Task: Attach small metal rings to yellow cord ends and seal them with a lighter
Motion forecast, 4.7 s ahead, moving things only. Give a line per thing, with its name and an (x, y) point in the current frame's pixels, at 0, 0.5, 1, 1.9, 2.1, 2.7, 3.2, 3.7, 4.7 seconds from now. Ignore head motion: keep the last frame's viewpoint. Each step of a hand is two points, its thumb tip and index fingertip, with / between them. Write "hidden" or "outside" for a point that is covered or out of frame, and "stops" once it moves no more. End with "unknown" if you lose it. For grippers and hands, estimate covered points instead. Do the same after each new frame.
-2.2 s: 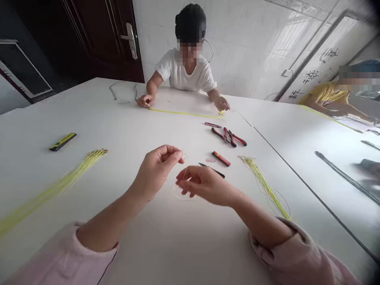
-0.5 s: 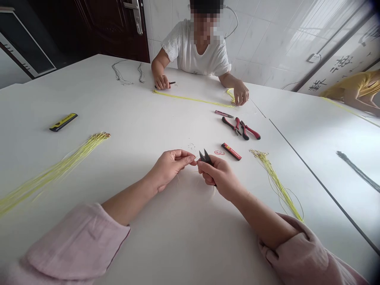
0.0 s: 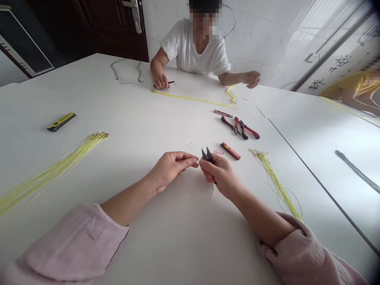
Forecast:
black thread snips: (209, 160) (208, 159) (202, 166) (212, 158) (211, 160) (210, 158) (209, 158) (203, 170) (202, 178)
thin yellow cord: (197, 166) (197, 166) (175, 176) (158, 223) (159, 223) (158, 226) (158, 226) (158, 226) (157, 232)
left hand: (197, 158)/(199, 161) (198, 160)/(199, 163) (189, 151)/(189, 155) (200, 160)/(198, 165) (200, 162)/(199, 168) (200, 162)/(201, 167) (200, 163)/(200, 167) (194, 157)/(192, 163) (192, 165)/(187, 168)
right hand: (200, 163)/(205, 168) (200, 162)/(204, 168) (196, 169)/(205, 174) (199, 162)/(199, 164) (200, 163)/(203, 167) (201, 161)/(204, 169) (201, 161)/(205, 168) (202, 161)/(193, 167) (197, 166)/(195, 176)

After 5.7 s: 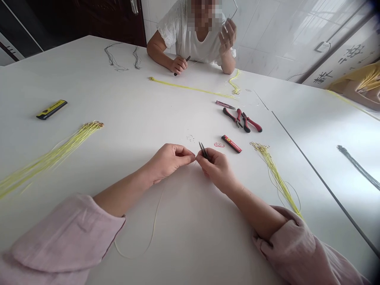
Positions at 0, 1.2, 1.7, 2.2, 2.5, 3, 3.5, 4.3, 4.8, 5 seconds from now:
black thread snips: (204, 154) (201, 166) (201, 165) (200, 164) (200, 166) (201, 166) (201, 164) (203, 159) stops
left hand: (197, 156)/(196, 159) (192, 153)/(189, 157) (192, 153)/(189, 158) (193, 153)/(188, 158) (193, 152)/(188, 157) stops
right hand: (197, 157)/(199, 163) (198, 153)/(194, 167) (197, 154)/(197, 168) (195, 153)/(199, 169) (196, 153)/(197, 168) (198, 153)/(199, 168) (197, 153)/(199, 168) (200, 150)/(196, 162) stops

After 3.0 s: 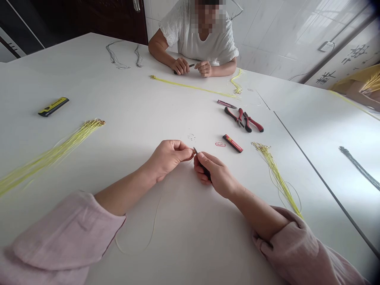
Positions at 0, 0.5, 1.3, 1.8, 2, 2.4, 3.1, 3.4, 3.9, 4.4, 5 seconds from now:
black thread snips: (202, 165) (203, 164) (205, 159) (207, 160) (206, 161) (203, 164) (200, 169) (200, 170) (200, 169) (199, 169) (213, 146)
thin yellow cord: (154, 222) (155, 220) (156, 218) (158, 216) (153, 220) (155, 223) (155, 231) (155, 232) (155, 231) (154, 234) (154, 225)
left hand: (193, 151)/(191, 156) (194, 151)/(191, 155) (198, 149)/(191, 156) (197, 150)/(193, 156) (198, 151)/(193, 156) (196, 153)/(191, 156) (195, 156)/(190, 158) (194, 158)/(189, 159) (195, 159)/(189, 161) (195, 160)/(190, 162) (198, 155)/(194, 156)
right hand: (199, 153)/(200, 167) (198, 153)/(200, 167) (201, 149)/(197, 161) (201, 148)/(198, 160) (203, 150)/(198, 162) (200, 153)/(197, 166) (197, 158)/(197, 170) (196, 159)/(197, 172) (197, 159)/(197, 172) (196, 159)/(197, 173) (213, 150)/(212, 145)

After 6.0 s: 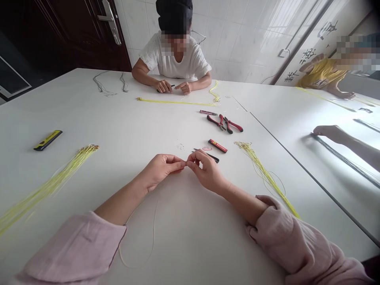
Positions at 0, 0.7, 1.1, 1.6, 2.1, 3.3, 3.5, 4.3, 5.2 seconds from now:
red lighter: (218, 146) (218, 146) (216, 145) (208, 148) (199, 165) (200, 168) (200, 168) (200, 167) (221, 140)
thin yellow cord: (154, 226) (154, 227) (155, 226) (155, 222) (156, 231) (156, 236) (156, 236) (157, 237) (160, 227)
left hand: (189, 164)/(188, 165) (187, 161)/(185, 166) (186, 161)/(184, 165) (186, 157)/(186, 162) (191, 160)/(193, 166) (193, 163)/(192, 173) (193, 163)/(195, 170) (193, 163)/(197, 171) (189, 157)/(188, 162)
right hand: (189, 162)/(190, 166) (189, 161)/(190, 165) (215, 146)/(214, 142) (208, 147)/(207, 149) (198, 150)/(200, 172) (199, 156)/(202, 174) (198, 157)/(201, 174) (201, 154)/(201, 175) (216, 141)/(219, 141)

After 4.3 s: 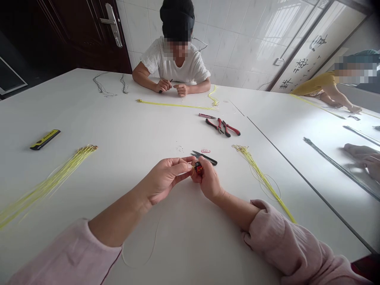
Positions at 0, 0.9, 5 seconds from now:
red lighter: (199, 169) (219, 143) (219, 149)
thin yellow cord: (156, 237) (158, 228) (266, 172)
left hand: (192, 165)/(196, 172) (188, 159)/(187, 164) (165, 155)/(160, 153)
right hand: (199, 156)/(200, 176) (214, 144)/(217, 144) (251, 138)/(254, 140)

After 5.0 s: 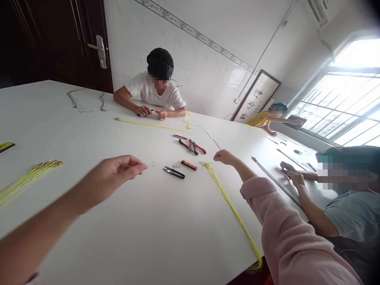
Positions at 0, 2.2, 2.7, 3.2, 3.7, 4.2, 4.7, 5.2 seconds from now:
thin yellow cord: hidden hidden hidden (156, 190) (159, 188) (159, 188) (160, 191) (159, 176)
left hand: (139, 167)/(134, 167) (138, 158)/(141, 161) (141, 158)/(144, 160) (157, 165)/(158, 170) (156, 166)/(158, 170) (155, 168)/(159, 168) (155, 172)/(157, 174) (157, 173)/(158, 175)

